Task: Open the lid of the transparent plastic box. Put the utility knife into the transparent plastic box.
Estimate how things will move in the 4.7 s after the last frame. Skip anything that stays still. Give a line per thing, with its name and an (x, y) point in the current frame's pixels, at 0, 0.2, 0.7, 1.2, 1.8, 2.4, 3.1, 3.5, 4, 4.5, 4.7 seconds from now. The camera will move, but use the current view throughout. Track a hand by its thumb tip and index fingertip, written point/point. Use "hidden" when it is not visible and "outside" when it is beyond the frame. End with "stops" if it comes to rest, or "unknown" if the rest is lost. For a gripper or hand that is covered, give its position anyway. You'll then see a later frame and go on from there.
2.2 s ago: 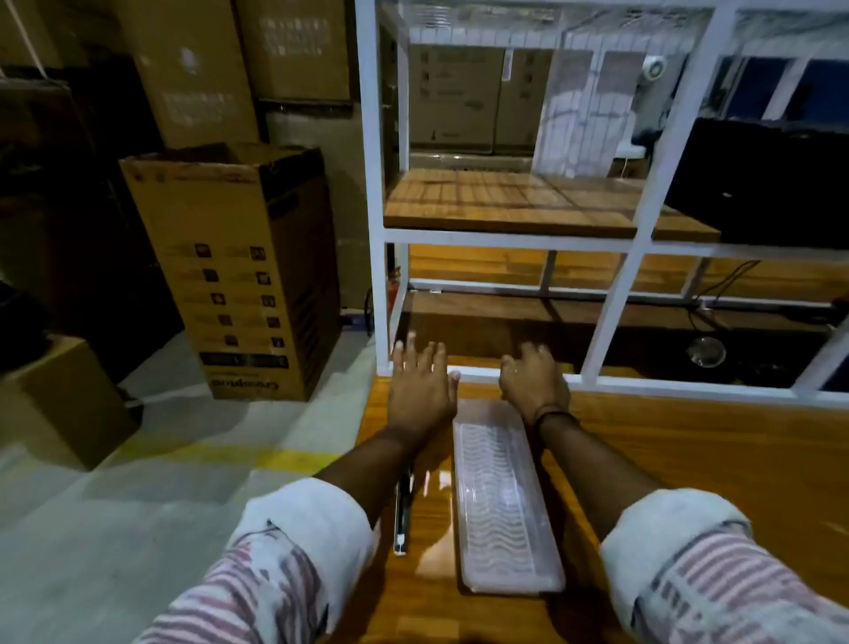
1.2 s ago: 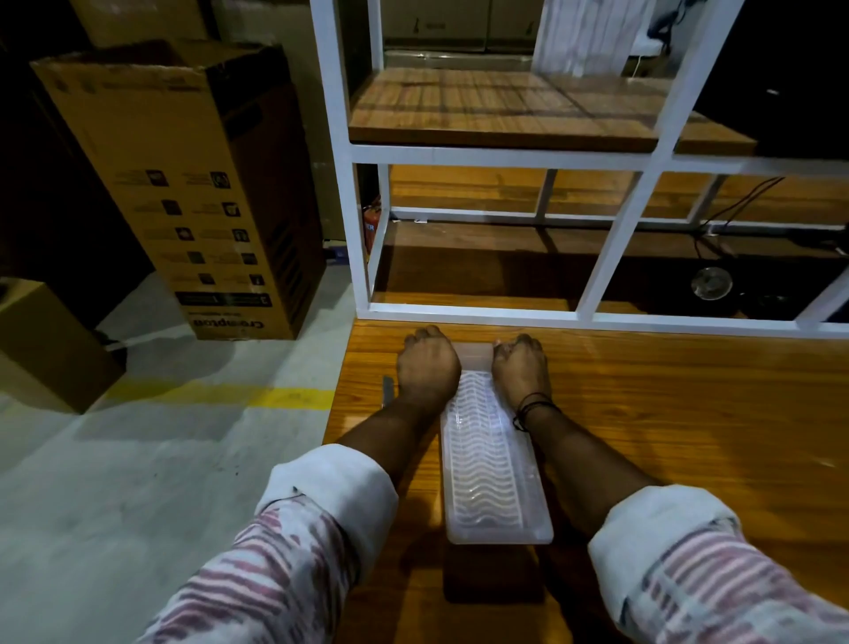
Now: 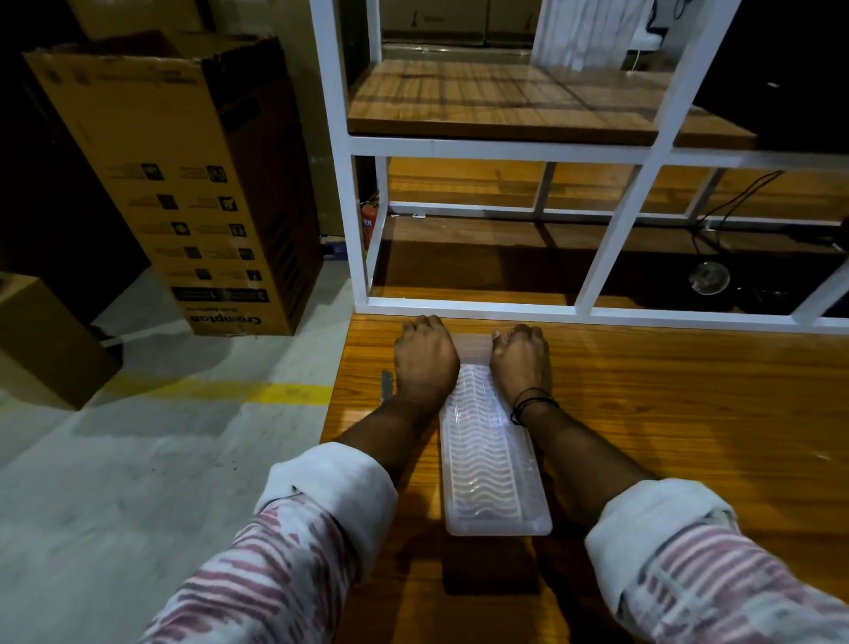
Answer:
transparent plastic box with white wavy insert: (490, 436) (488, 437) (482, 426) (482, 426) (472, 430) (456, 430) stops
transparent plastic lid: (491, 432) (490, 433) (482, 422) (483, 423) (506, 428) (475, 414) (477, 399) (530, 417) (536, 433) (540, 441) (540, 441)
metal utility knife: (386, 388) (386, 388) (386, 388) (386, 388) (386, 388) (386, 388) (386, 388) (386, 388) (386, 432) (386, 427) (389, 426)
left hand: (441, 341)/(427, 329) (439, 339)/(427, 329) (440, 339)/(428, 328) (433, 339)/(448, 352) (470, 355)/(465, 339) (432, 366)/(431, 351) (420, 363)/(438, 382) (423, 363)/(439, 383) (390, 422)/(375, 432) stops
right hand: (500, 333)/(515, 333) (477, 350)/(483, 339) (432, 503)/(472, 413) (446, 528)/(465, 415) (477, 474)/(499, 391) (448, 474)/(467, 419) (474, 436)/(491, 367) (566, 437)/(568, 390) (565, 442)/(581, 419) (442, 413)/(438, 386) (420, 409)/(416, 390)

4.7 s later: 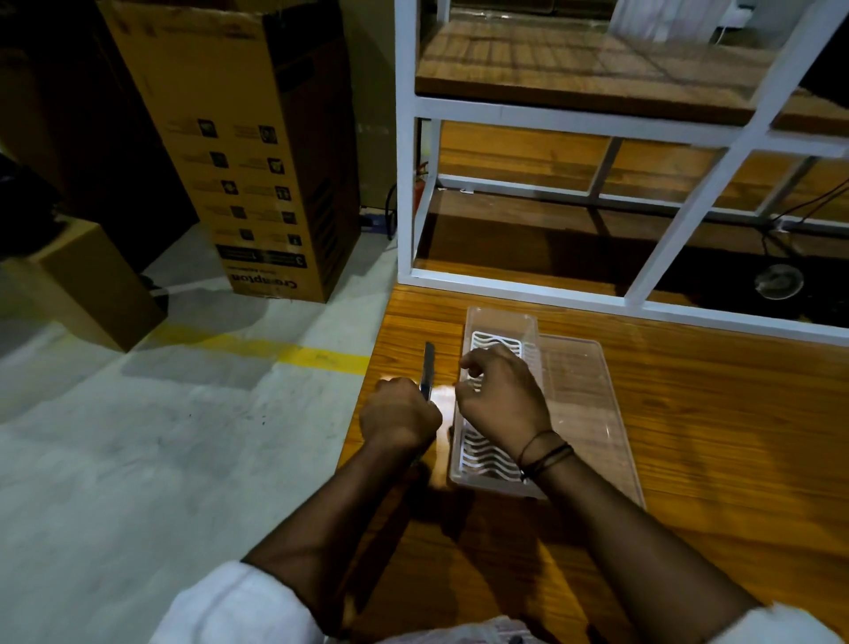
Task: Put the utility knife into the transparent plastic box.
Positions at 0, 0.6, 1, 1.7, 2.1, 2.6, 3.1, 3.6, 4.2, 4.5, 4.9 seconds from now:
metal utility knife: (426, 396) (437, 371) (517, 269) (578, 243) (571, 259) (554, 265) (532, 341) (502, 378) (503, 368) (506, 367) (509, 393)
left hand: (429, 399)/(412, 402) (447, 357)/(439, 371) (509, 351)/(491, 288) (527, 367)/(512, 261) (529, 369)/(512, 268) (522, 365)/(503, 265) (494, 365)/(478, 309) (467, 377)/(467, 343) stops
right hand: (461, 382)/(458, 363) (452, 337)/(448, 355) (493, 272)/(488, 291) (518, 274)/(510, 262) (516, 297)/(521, 253) (505, 321)/(519, 259) (497, 374)/(512, 301) (486, 408)/(479, 373) (483, 404)/(486, 389) (483, 409)/(489, 379) (561, 390)/(591, 372)

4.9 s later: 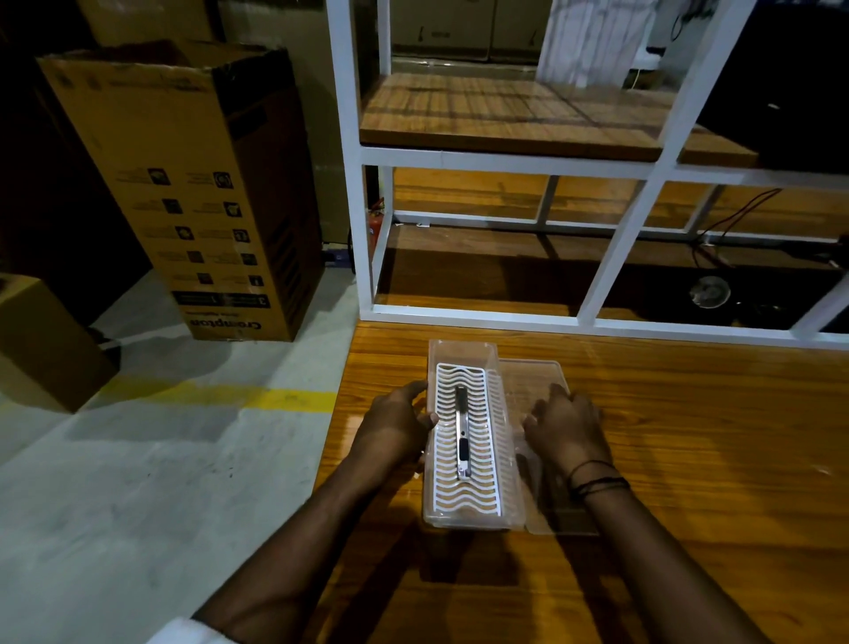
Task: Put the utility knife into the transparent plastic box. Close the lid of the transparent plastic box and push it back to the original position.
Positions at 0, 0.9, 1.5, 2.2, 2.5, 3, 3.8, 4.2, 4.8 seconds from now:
transparent plastic lid: (548, 445) (536, 399) (479, 421) (467, 428) (467, 433) (472, 420) (472, 427) (474, 445) (476, 444)
left hand: (431, 408)/(429, 370) (437, 408)/(434, 387) (429, 410)/(443, 401) (429, 403)/(427, 392) (442, 390)/(440, 360) (437, 328)/(436, 349) (431, 450)/(429, 484) (445, 475)/(428, 510) (448, 472)/(430, 478)
right hand: (525, 414)/(552, 393) (510, 383)/(517, 386) (424, 407)/(493, 369) (440, 409)/(502, 379) (491, 363)/(504, 359) (492, 332)/(492, 358) (505, 440)/(512, 459) (505, 461)/(516, 496) (505, 465)/(514, 466)

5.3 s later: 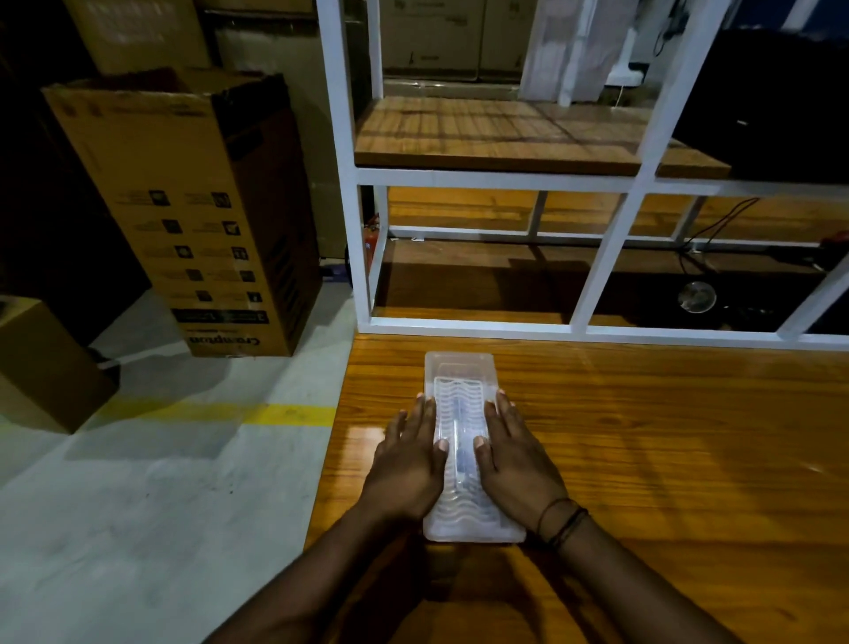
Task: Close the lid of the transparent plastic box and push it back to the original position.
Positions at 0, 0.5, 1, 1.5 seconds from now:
transparent plastic box with white wavy insert: (466, 445) (461, 478) (466, 484) (468, 485)
transparent plastic lid: (466, 442) (461, 475) (466, 481) (468, 479)
left hand: (447, 438)/(432, 396) (440, 471)/(426, 419) (444, 480)/(432, 424) (459, 486)/(442, 424)
right hand: (478, 434)/(489, 396) (476, 471)/(487, 423) (482, 475)/(490, 428) (480, 479)/(488, 430)

